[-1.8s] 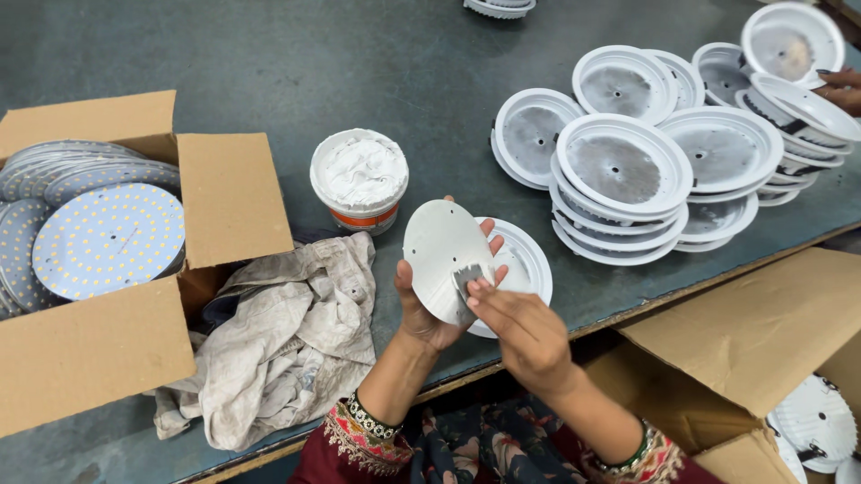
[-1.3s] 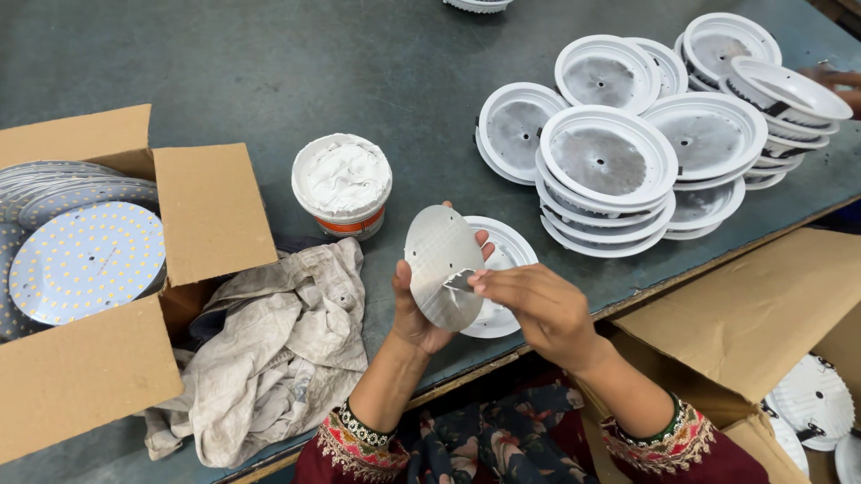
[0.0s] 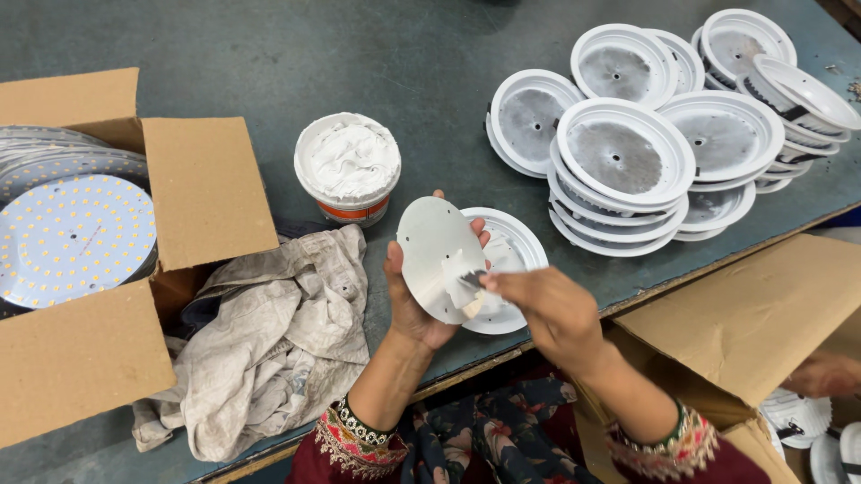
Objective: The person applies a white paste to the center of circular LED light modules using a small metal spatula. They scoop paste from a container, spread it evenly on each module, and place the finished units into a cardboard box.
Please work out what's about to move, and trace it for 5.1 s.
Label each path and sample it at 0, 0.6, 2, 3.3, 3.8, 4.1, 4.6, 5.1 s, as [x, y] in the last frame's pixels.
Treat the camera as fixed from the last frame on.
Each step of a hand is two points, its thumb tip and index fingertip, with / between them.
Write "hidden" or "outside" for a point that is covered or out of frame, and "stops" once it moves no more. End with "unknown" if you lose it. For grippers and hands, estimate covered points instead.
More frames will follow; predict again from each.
small metal spatula: [474, 281] [476, 324] [504, 228] [441, 292] [474, 248] [444, 299] [445, 276] [472, 279]
round LED board: [440, 259] [433, 256] [469, 279] [446, 260] [457, 271] stops
left hand: [386, 245]/[440, 198] [373, 243]/[425, 202] [444, 286]/[463, 207] [400, 249]/[433, 204] [408, 260]/[458, 204] [405, 253]/[449, 203] stops
right hand: [520, 290]/[494, 280] [517, 333]/[495, 326] [521, 241]/[514, 220] [473, 320]/[456, 298] [511, 274]/[498, 252] [487, 322]/[467, 303] [488, 300]/[466, 282] [513, 304]/[496, 287]

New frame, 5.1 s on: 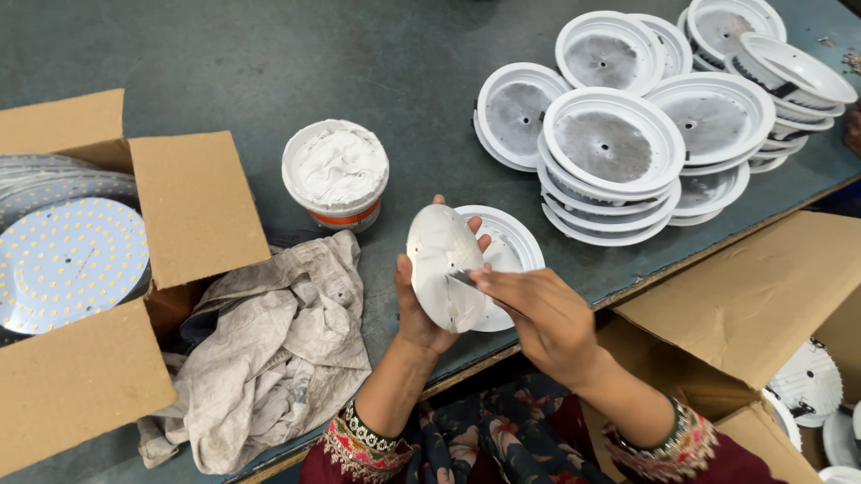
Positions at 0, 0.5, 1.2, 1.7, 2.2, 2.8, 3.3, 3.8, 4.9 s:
small metal spatula: [464, 278] [482, 300] [488, 239] [520, 206] [340, 155] [373, 114] [372, 162] [355, 180] [491, 217]
round LED board: [445, 268] [441, 269] [459, 277] [451, 266] [491, 285] [493, 282] [487, 280] [485, 279] [436, 267]
left hand: [395, 258]/[438, 203] [391, 263]/[433, 203] [432, 297]/[456, 204] [406, 263]/[451, 202] [439, 241]/[503, 233] [437, 243]/[504, 233] [431, 246]/[500, 232] [429, 245]/[499, 232] [376, 268]/[428, 204]
right hand: [507, 301]/[488, 285] [517, 318]/[501, 302] [508, 257]/[504, 238] [551, 233]/[538, 210] [374, 155]/[345, 163] [387, 113]/[369, 103] [403, 151]/[381, 149] [375, 176]/[356, 178] [505, 222]/[493, 203]

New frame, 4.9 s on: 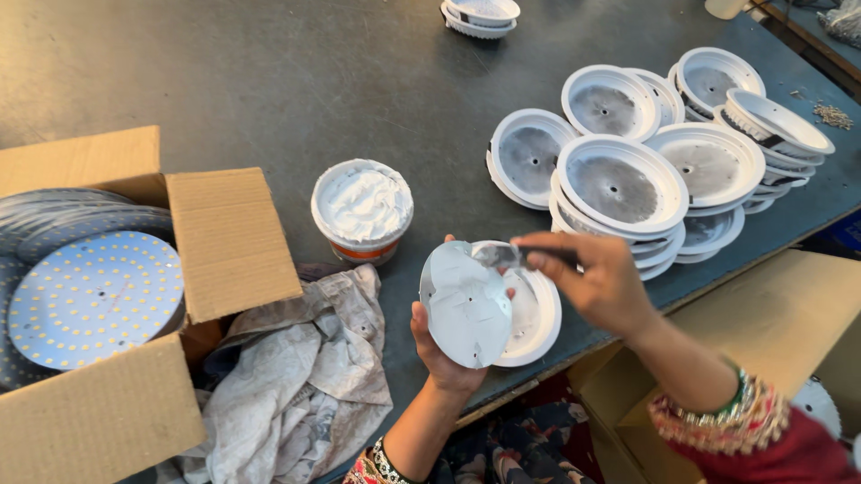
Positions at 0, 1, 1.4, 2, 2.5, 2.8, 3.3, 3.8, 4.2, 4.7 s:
small metal spatula: [518, 255] [476, 270] [481, 304] [498, 264] [510, 273] [472, 286] [484, 315] [646, 259] [683, 271] [652, 274]
round LED board: [465, 304] [459, 302] [450, 304] [464, 310] [457, 305] [445, 299] [448, 301] [502, 277] [497, 295] [458, 263]
white round lamp housing: [502, 302] [502, 302] [502, 302] [502, 302] [502, 302] [502, 302] [502, 302] [502, 302] [502, 299] [462, 266]
left hand: [410, 306]/[453, 241] [407, 297]/[455, 239] [402, 296]/[442, 241] [450, 329]/[456, 241] [434, 317]/[441, 239] [410, 302]/[435, 237] [413, 306]/[443, 239] [539, 319]/[512, 234] [530, 342]/[513, 265] [491, 314]/[501, 297]
right hand: [532, 260]/[520, 242] [516, 285]/[493, 279] [510, 327]/[494, 313] [513, 276]/[508, 257] [522, 281]/[513, 266] [503, 308]/[490, 289] [520, 328]/[501, 312] [670, 259]/[655, 248] [711, 269]/[697, 266] [672, 269]/[663, 269]

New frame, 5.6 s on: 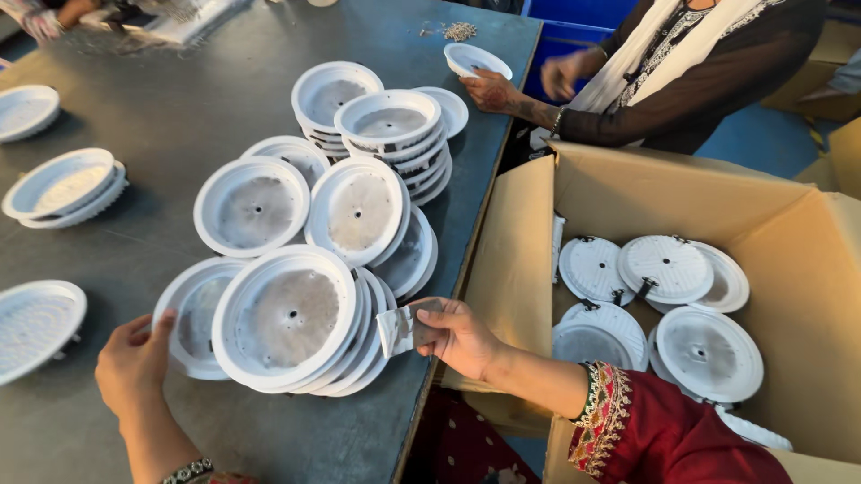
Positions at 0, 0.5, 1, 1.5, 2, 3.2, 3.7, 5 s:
small metal spatula: [408, 328] [372, 337] [315, 450] outside outside outside outside outside
white round lamp housing: [213, 317] [105, 365] outside outside outside outside outside outside
left hand: [162, 315]/[142, 322] [59, 382]/[11, 381] outside outside outside outside outside outside
right hand: [425, 309]/[411, 311] [390, 319]/[377, 318] [337, 426]/[315, 425] outside outside outside outside outside

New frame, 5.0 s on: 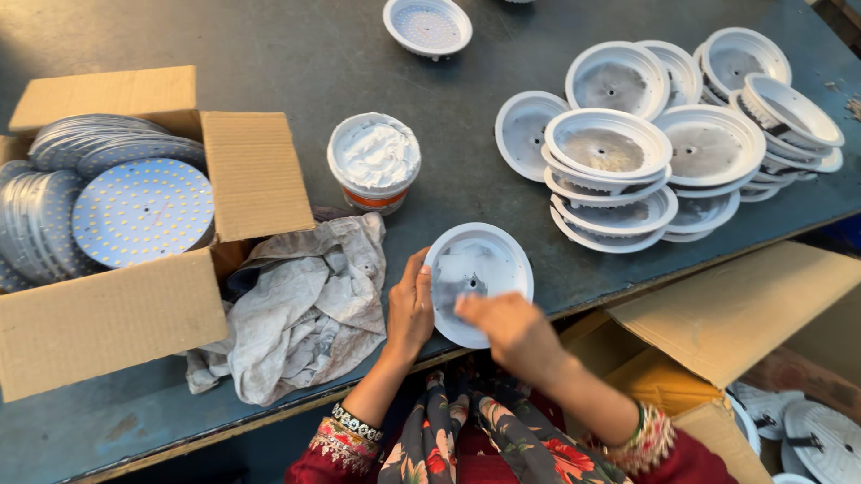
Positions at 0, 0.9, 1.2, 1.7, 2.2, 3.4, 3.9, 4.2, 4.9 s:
small metal spatula: [467, 298] [451, 305] [487, 322] [458, 307] [543, 269] hidden [421, 137] [422, 152] [436, 155]
left hand: [423, 266]/[431, 248] [418, 267]/[426, 249] [419, 267]/[427, 250] [417, 269]/[424, 252] [435, 282]/[426, 269] [460, 262]/[458, 254] [453, 251]/[452, 250] stops
right hand: [486, 316]/[464, 299] [470, 333]/[451, 318] [509, 340]/[487, 328] [479, 326]/[457, 308] [555, 271]/[551, 270] [419, 147]/[402, 140] [430, 137]/[419, 129] [432, 152]/[423, 145] [439, 149]/[433, 144]

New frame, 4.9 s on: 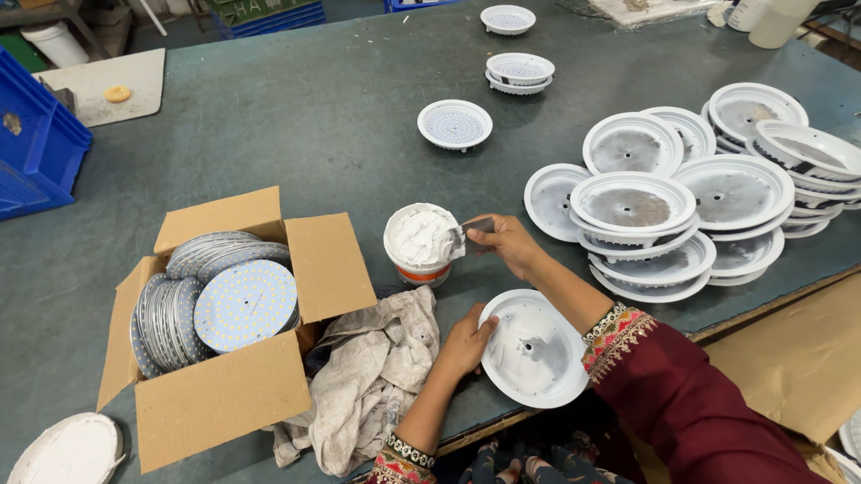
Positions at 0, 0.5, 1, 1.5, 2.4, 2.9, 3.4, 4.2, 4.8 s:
small metal spatula: [470, 235] [503, 212] [537, 327] [547, 351] [539, 325] [552, 341] [592, 314] [590, 313] [575, 317]
white round lamp housing: [533, 348] [531, 349] [526, 348] [527, 352] [518, 336] [520, 337] [509, 343] [517, 335] [517, 335]
round LED board: [245, 305] [245, 305] [245, 305] [245, 305] [245, 305] [245, 305] [245, 305] [244, 294] [221, 282]
left hand: [495, 318]/[495, 314] [495, 320]/[494, 310] [488, 320]/[492, 308] [488, 320]/[492, 306] [481, 316]/[479, 303] [481, 317]/[478, 305] [489, 339]/[465, 314] [280, 318]/[229, 262] [247, 300]/[207, 242]
right hand: [471, 230]/[466, 227] [523, 206]/[514, 205] [560, 334]/[543, 328] [575, 368]/[553, 354] [567, 338]/[549, 329] [575, 348]/[558, 334] [611, 309]/[599, 304] [601, 308]/[593, 303] [590, 313]/[585, 310]

